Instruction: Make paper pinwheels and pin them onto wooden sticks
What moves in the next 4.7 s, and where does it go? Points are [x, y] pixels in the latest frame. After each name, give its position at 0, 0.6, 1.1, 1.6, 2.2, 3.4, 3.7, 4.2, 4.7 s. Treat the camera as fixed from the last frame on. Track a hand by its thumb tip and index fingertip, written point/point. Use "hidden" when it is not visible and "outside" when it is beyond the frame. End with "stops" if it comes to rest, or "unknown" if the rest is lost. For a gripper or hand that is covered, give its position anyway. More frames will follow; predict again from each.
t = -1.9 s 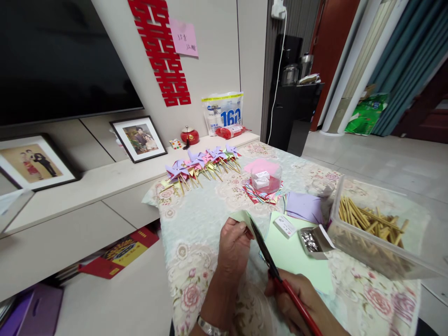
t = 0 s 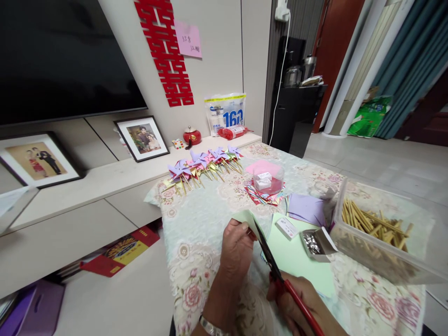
red-handled scissors: [277, 274] [274, 279] [271, 292] [268, 303] stops
light green paper square with diagonal cuts: [246, 220] [239, 216] [231, 209] [236, 208] [245, 212] [243, 218] [243, 218] [249, 211] [251, 209]
left hand: [249, 223]/[248, 224] [238, 219]/[233, 227] [234, 212]/[231, 218] [237, 211]/[234, 215] [247, 214]/[245, 215] [247, 214]/[242, 207] [249, 216]/[240, 209] [255, 217]/[251, 212] [243, 211]/[250, 210]
right hand: [282, 293]/[273, 310] [277, 305]/[270, 312] unknown

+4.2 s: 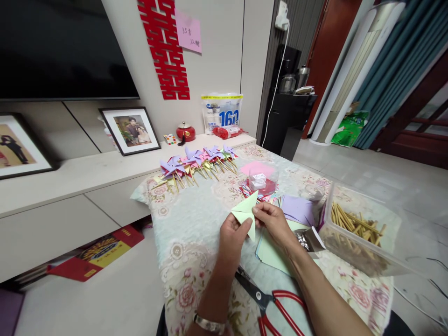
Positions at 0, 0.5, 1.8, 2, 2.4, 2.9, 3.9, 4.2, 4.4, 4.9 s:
light green paper square with diagonal cuts: [246, 211] [249, 209] [240, 215] [243, 217] [251, 227] [254, 212] [241, 214] [239, 213] [240, 212] [251, 205]
left hand: [252, 217]/[248, 212] [242, 211]/[247, 209] [248, 215]/[243, 207] [248, 217]/[243, 208] [254, 224]/[250, 220] [244, 212]/[246, 210] [249, 215]/[241, 205] [246, 214]/[239, 206] [245, 213]/[240, 208] [249, 216]/[244, 209]
right hand: [250, 209]/[254, 215] [254, 206]/[256, 211] [246, 214]/[247, 213] [258, 202]/[251, 210] [251, 214]/[251, 204] [260, 202]/[264, 199] [251, 207]/[255, 202] [250, 210]/[251, 204] [247, 212]/[251, 204] [255, 208]/[257, 202]

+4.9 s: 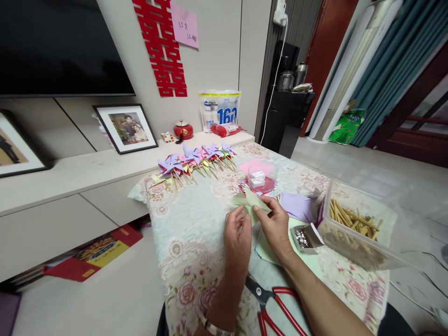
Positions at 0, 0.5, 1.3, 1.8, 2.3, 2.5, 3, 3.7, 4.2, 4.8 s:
light green paper square with diagonal cuts: [251, 203] [238, 202] [230, 210] [229, 210] [230, 210] [231, 210] [230, 210] [234, 209] stops
left hand: [249, 214]/[243, 207] [241, 211]/[240, 203] [236, 210]/[231, 206] [234, 210]/[228, 204] [234, 210]/[228, 206] [235, 211]/[230, 209] [234, 211]/[228, 207] [238, 212]/[231, 204] [239, 213]/[235, 205] [240, 213]/[237, 207]
right hand: [255, 205]/[257, 199] [244, 224]/[236, 201] [243, 217]/[238, 214] [242, 220]/[235, 216] [240, 225]/[232, 225] [237, 226]/[234, 228] [242, 223]/[236, 222] [240, 220]/[242, 227] [241, 218]/[245, 224] [242, 218]/[246, 224]

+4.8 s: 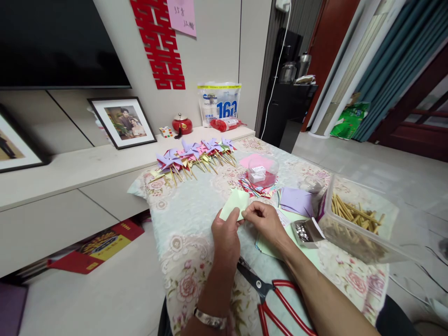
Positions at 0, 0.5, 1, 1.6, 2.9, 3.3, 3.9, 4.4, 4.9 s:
light green paper square with diagonal cuts: [235, 204] [235, 205] [247, 214] [248, 217] [239, 210] [236, 208] [236, 208] [236, 209] [239, 210]
left hand: [241, 207]/[237, 201] [240, 208]/[236, 205] [245, 213]/[240, 208] [244, 218]/[241, 213] [242, 211]/[237, 201] [238, 210]/[233, 202] [241, 212]/[234, 203] [241, 213]/[234, 203] [244, 215]/[239, 204]
right hand: [243, 212]/[246, 218] [241, 213]/[246, 220] [256, 202]/[255, 186] [251, 221]/[248, 189] [252, 213]/[246, 192] [251, 213]/[247, 205] [249, 221]/[246, 221] [247, 217]/[249, 222] [247, 216]/[248, 219]

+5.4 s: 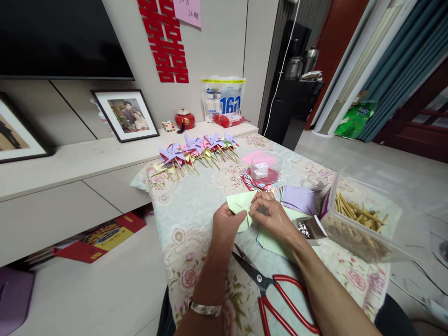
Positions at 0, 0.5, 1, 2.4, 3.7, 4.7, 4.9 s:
light green paper square with diagonal cuts: [242, 206] [243, 207] [241, 207] [243, 208] [242, 207] [256, 220] [256, 220]
left hand: [250, 211]/[244, 200] [250, 212]/[242, 201] [246, 210]/[240, 200] [248, 212]/[243, 204] [250, 211]/[243, 201] [258, 223]/[252, 207] [259, 227]/[252, 211]
right hand: [252, 212]/[252, 215] [252, 212]/[252, 216] [250, 212]/[252, 216] [251, 213]/[253, 217] [253, 212]/[254, 216] [261, 206]/[255, 187] [258, 222]/[251, 193]

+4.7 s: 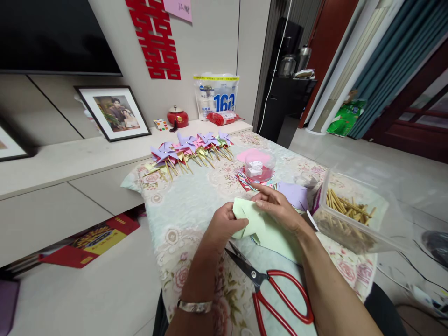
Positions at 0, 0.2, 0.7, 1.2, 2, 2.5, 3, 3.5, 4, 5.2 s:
light green paper square with diagonal cuts: [250, 217] [250, 217] [250, 218] [251, 216] [244, 203] [238, 203] [234, 202] [235, 204] stops
left hand: [252, 220]/[246, 205] [253, 225]/[247, 208] [253, 227]/[250, 211] [253, 216]/[246, 208] [250, 206]/[247, 198] [242, 204]/[241, 197] [237, 203]/[237, 197] [237, 204]/[235, 203] [239, 205]/[237, 201] [242, 207]/[239, 202]
right hand: [255, 204]/[249, 185] [252, 219]/[245, 191] [257, 224]/[240, 194] [255, 220]/[243, 191] [246, 203]/[250, 181] [249, 202]/[248, 183] [249, 210]/[243, 208] [248, 213]/[242, 213] [244, 212]/[244, 216] [242, 210]/[243, 213]

